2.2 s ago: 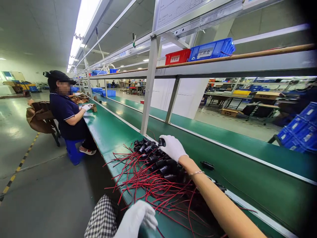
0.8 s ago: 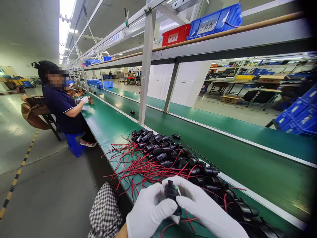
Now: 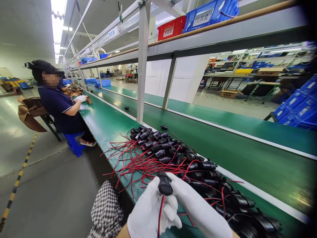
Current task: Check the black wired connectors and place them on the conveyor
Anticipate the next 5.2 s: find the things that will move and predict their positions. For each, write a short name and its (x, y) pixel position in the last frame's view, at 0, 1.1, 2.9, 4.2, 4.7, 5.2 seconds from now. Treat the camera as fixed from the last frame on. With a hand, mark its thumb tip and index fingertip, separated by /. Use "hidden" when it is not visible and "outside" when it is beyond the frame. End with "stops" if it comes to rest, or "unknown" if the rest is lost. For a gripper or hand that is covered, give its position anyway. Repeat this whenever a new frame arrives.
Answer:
black connector with red wire: (165, 184) (155, 180) (163, 179) (162, 123) stops
black connector with red wire: hidden hidden hidden hidden (155, 146) (157, 139)
left hand: (157, 179)/(173, 194) (152, 176)/(165, 195) (157, 177)/(185, 210) unknown
right hand: (167, 181)/(160, 184) (163, 180)/(157, 175) (173, 175)/(157, 183) (154, 149)/(156, 145) (154, 149)/(155, 144) (159, 141)/(157, 139)

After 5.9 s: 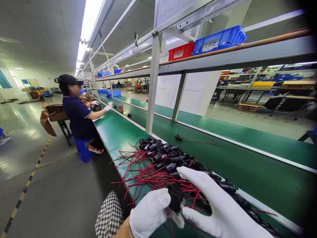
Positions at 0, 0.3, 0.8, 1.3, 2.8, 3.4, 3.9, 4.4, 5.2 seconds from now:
black connector with red wire: (175, 197) (187, 206) (192, 215) (196, 219) (185, 201) (182, 197) (186, 194) (186, 195) (190, 200)
left hand: (169, 196)/(183, 204) (185, 213)/(192, 205) (186, 222)/(191, 206) (190, 226)/(193, 210) (180, 208)/(180, 202) (176, 202)/(176, 198) (183, 206)/(183, 196) (177, 198)/(201, 223) (190, 211)/(201, 217)
right hand: (182, 203)/(178, 172) (184, 215)/(183, 182) (192, 220)/(181, 201) (200, 225)/(183, 207) (179, 212)/(173, 192) (180, 208)/(173, 190) (182, 207)/(175, 190) unknown

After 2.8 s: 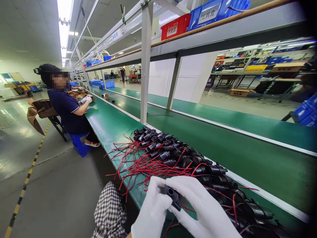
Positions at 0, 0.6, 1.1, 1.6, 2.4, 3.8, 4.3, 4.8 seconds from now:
black connector with red wire: (173, 197) (168, 195) (172, 193) (173, 194) (176, 201) (231, 111) (203, 120) (169, 130)
left hand: (171, 198)/(171, 191) (166, 192)/(167, 189) (173, 197)/(173, 186) (167, 189)/(191, 211) (179, 202)/(191, 205) (152, 183)/(160, 184) unknown

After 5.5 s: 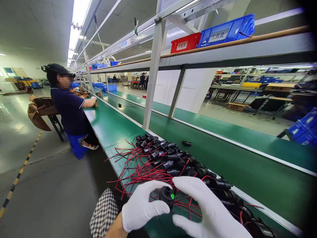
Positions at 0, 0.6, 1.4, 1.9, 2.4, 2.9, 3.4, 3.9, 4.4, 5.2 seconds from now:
black connector with red wire: (167, 196) (189, 211) (187, 202) (200, 214) (211, 217) (205, 217) (187, 198) (233, 174) (221, 147) (222, 144)
left hand: (172, 208)/(172, 188) (184, 216)/(191, 213) (171, 190)/(189, 205) (201, 233)/(192, 205) (190, 228)/(188, 201) (193, 223)/(186, 203) (169, 196)/(190, 212) (179, 199)/(185, 196) (170, 193)/(174, 196) (183, 143)/(185, 144)
right hand: (175, 211)/(173, 183) (184, 219)/(181, 208) (183, 208)/(179, 198) (196, 226)/(184, 192) (206, 226)/(186, 199) (211, 222)/(183, 200) (199, 214)/(181, 199) (216, 172)/(213, 165) (215, 152)/(217, 150) (217, 149)/(219, 147)

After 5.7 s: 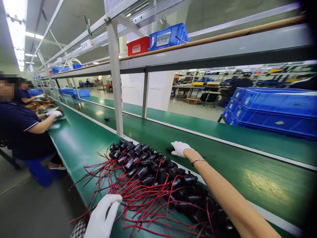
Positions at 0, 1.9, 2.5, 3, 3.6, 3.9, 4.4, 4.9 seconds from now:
black connector with red wire: (170, 149) (80, 129) stops
black connector with red wire: hidden outside outside outside outside outside outside (169, 211)
left hand: (117, 201)/(122, 198) outside outside outside (144, 237)/outside outside/(158, 236) outside/(157, 235) unknown
right hand: (170, 150)/(171, 147) outside outside outside/(157, 234) outside/(160, 232) outside/(160, 218) outside (170, 205)/(165, 195)

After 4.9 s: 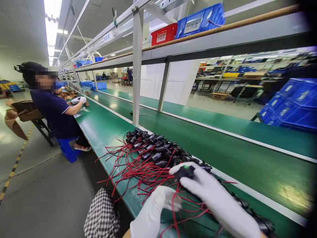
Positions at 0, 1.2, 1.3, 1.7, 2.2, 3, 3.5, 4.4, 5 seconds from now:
black connector with red wire: (184, 173) (183, 140) stops
black connector with red wire: hidden hidden hidden (152, 156) (159, 177) (165, 182) (171, 185) (180, 198) (174, 191)
right hand: (184, 175)/(179, 170) (152, 159)/(158, 153) (153, 158)/(157, 152) (153, 158)/(155, 153) (172, 178)/(168, 177) (174, 191)/(167, 172) (168, 196)/(166, 188) (186, 211)/(168, 190) (174, 191)/(159, 183)

